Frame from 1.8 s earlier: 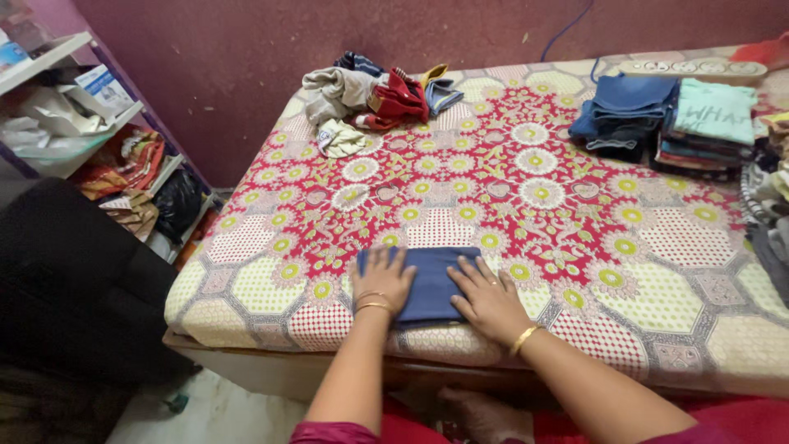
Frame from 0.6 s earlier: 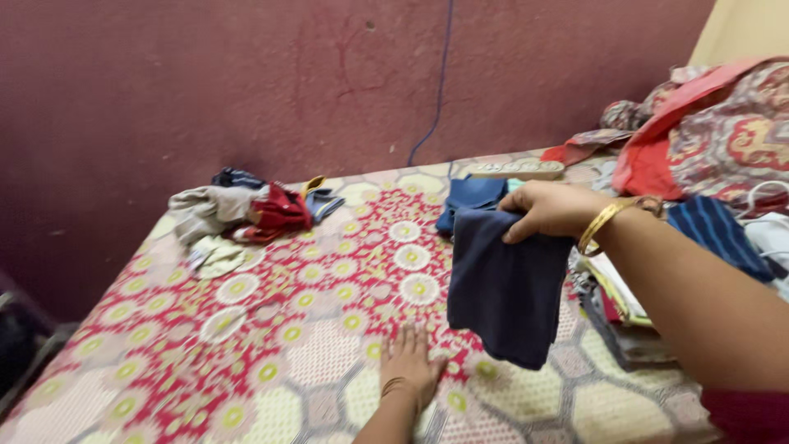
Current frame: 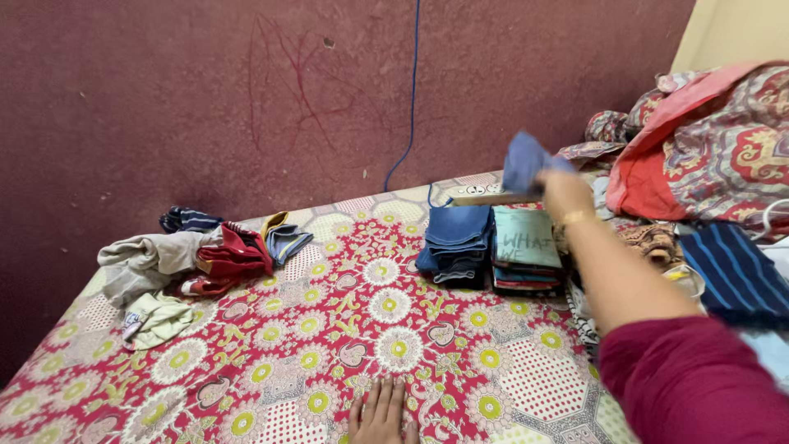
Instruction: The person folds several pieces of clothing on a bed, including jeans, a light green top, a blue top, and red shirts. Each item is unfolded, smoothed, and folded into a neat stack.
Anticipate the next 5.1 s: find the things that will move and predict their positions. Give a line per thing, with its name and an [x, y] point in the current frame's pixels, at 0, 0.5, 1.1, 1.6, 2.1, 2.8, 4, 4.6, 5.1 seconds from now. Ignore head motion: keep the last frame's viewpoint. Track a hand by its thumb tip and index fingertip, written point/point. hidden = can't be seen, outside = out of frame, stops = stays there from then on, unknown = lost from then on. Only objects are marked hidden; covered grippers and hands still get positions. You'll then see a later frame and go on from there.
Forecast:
folded slate-blue top: [530, 166] [529, 239] stops
dark red long-sleeved penguin shirt: [233, 255] [233, 255] [233, 255] [233, 255] [244, 272] outside outside outside outside
orange-red cartoon T-shirt: [200, 286] [200, 286] [200, 286] [200, 286] [235, 314] outside outside stops
left hand: [408, 420]/[395, 381] [396, 423]/[384, 386] [280, 372]/[263, 360] [224, 296]/[221, 307] [251, 320]/[246, 327] outside outside outside/[359, 413] outside/[406, 413]
right hand: [550, 190]/[536, 186] [442, 334]/[436, 316] [340, 393]/[339, 370] [345, 379]/[340, 365] [346, 368]/[342, 365] [365, 442]/[361, 425] [323, 417]/[291, 312] [346, 429]/[316, 333] [454, 435]/[439, 414]

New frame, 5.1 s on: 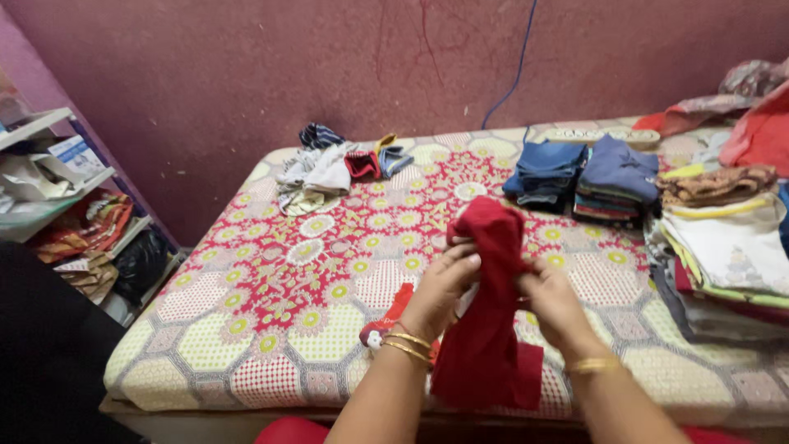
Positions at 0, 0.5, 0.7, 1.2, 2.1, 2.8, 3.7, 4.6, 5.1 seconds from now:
dark red long-sleeved penguin shirt: [489, 308] [490, 339] [478, 334] [432, 323] [447, 296] [496, 265] [459, 246] [475, 293] [470, 282]
orange-red cartoon T-shirt: [391, 323] [340, 286] [313, 293] stops
left hand: [477, 254]/[486, 241] [345, 294]/[333, 272] [428, 280]/[427, 286] [369, 285]/[392, 278] [391, 298]/[414, 283] [379, 262]/[360, 247] [388, 293]/[384, 260] [380, 310]/[374, 293] [381, 301]/[370, 305]
right hand: [516, 277]/[507, 265] [517, 272]/[511, 261] [472, 282]/[461, 273] [485, 337]/[474, 313] [451, 331]/[455, 309] [609, 230]/[603, 219] [567, 267]/[560, 255] [604, 337]/[585, 323] [562, 306]/[562, 293]

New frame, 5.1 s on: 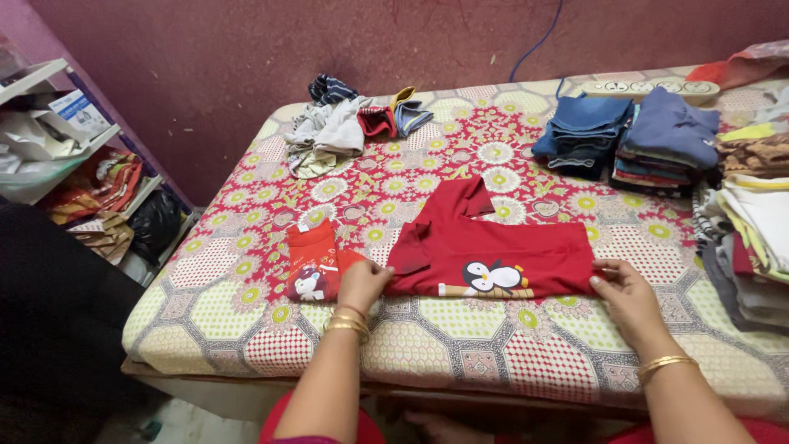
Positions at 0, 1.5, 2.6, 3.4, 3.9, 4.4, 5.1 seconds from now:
dark red long-sleeved penguin shirt: [491, 254] [498, 275] [502, 279] [493, 272] [495, 278] stops
left hand: [393, 270]/[381, 273] [389, 316]/[377, 293] [432, 348]/[421, 319] [406, 317]/[398, 295] [406, 320]/[416, 309] [412, 330]/[419, 312] [466, 299]/[443, 272]
right hand: [591, 280]/[591, 265] [623, 327]/[624, 311] [425, 311]/[420, 299] [572, 291]/[568, 273] [592, 303]/[586, 280] [603, 312]/[599, 283] [561, 321]/[587, 288]

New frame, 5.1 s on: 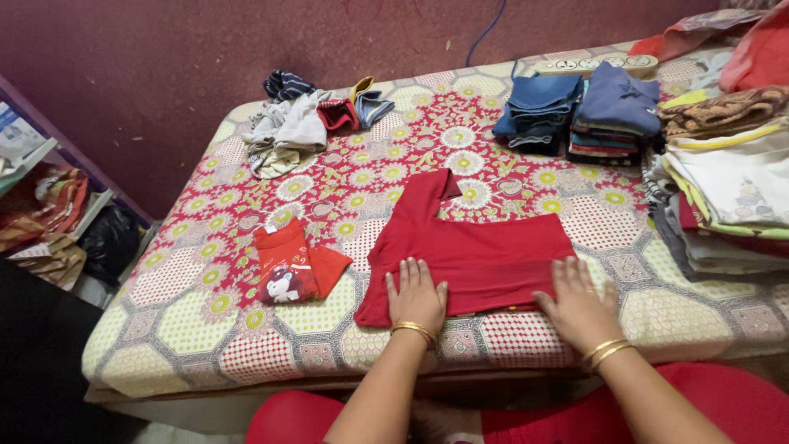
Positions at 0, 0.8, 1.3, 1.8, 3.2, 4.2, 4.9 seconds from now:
dark red long-sleeved penguin shirt: [469, 263] [470, 262] [475, 271] [468, 276] [467, 279] [480, 278] [484, 283]
left hand: [443, 283]/[418, 259] [431, 254]/[406, 233] [390, 239]/[380, 237] [377, 264]/[368, 260] [393, 296]/[383, 285] [383, 269]/[379, 263] [401, 251]/[399, 240]
right hand: [535, 294]/[557, 260] [499, 258]/[507, 231] [543, 239]/[549, 226] [584, 261]/[583, 249] [491, 198]/[505, 186] [590, 242]/[579, 234] [568, 257]/[568, 244]

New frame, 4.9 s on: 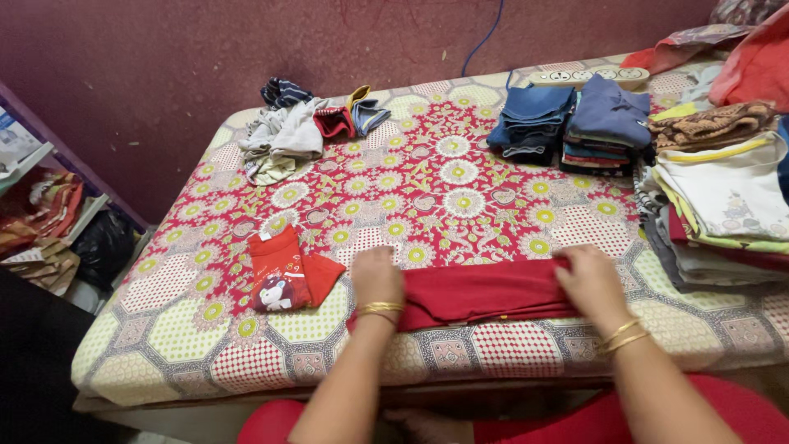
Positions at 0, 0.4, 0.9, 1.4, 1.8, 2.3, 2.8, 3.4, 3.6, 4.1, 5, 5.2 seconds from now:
dark red long-sleeved penguin shirt: [475, 294] [465, 297] [470, 294] [439, 293] [410, 298] [397, 303] [409, 294] [557, 241] [602, 195] [599, 102] stops
left hand: [393, 262]/[391, 251] [431, 288]/[404, 267] [417, 288]/[387, 268] [344, 275]/[391, 264] [374, 287]/[372, 272] [443, 286]/[424, 266] [389, 295]/[373, 271] [495, 273]/[475, 248] [495, 260]/[478, 231] [490, 248]/[476, 213] [421, 287]/[412, 270] [337, 282]/[336, 271]
right hand: [557, 267]/[556, 255] [480, 299]/[488, 267] [545, 287]/[578, 278] [443, 253]/[449, 229] [438, 281]/[431, 267] [428, 298]/[421, 277] [430, 299]/[459, 282] [558, 205]/[557, 192] [604, 143]/[607, 135] [610, 110]/[599, 105] [448, 281]/[450, 255] [409, 303]/[407, 277]

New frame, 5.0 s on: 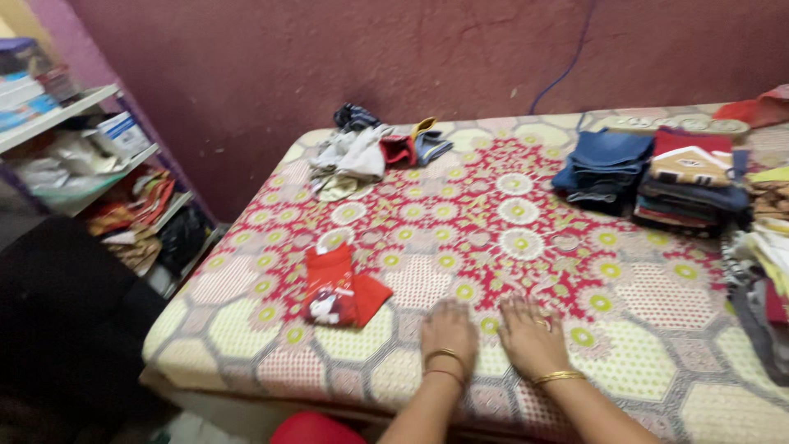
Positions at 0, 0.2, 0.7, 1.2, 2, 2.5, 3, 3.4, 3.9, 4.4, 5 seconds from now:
orange-red cartoon T-shirt: [340, 289] [340, 289] [359, 293] [450, 228] [540, 345] [519, 331] [506, 326] [519, 333] [524, 296] [512, 195] [500, 313]
left hand: [470, 327]/[463, 307] [389, 307]/[389, 297] [362, 279]/[342, 258] [441, 218]/[443, 217] [505, 278]/[492, 246] [455, 254]/[454, 240] [441, 267]/[410, 241] [452, 281]/[456, 267] [407, 226]/[411, 226] [393, 164]/[400, 160] [403, 349]/[411, 346]
right hand: [500, 326]/[505, 299] [457, 341]/[458, 314] [450, 344]/[449, 320] [502, 276]/[509, 267] [580, 288]/[572, 277] [573, 287]/[587, 268] [519, 291]/[511, 287] [526, 306]/[528, 285] [653, 261]/[649, 252] [642, 194]/[647, 176] [619, 393]/[609, 375]

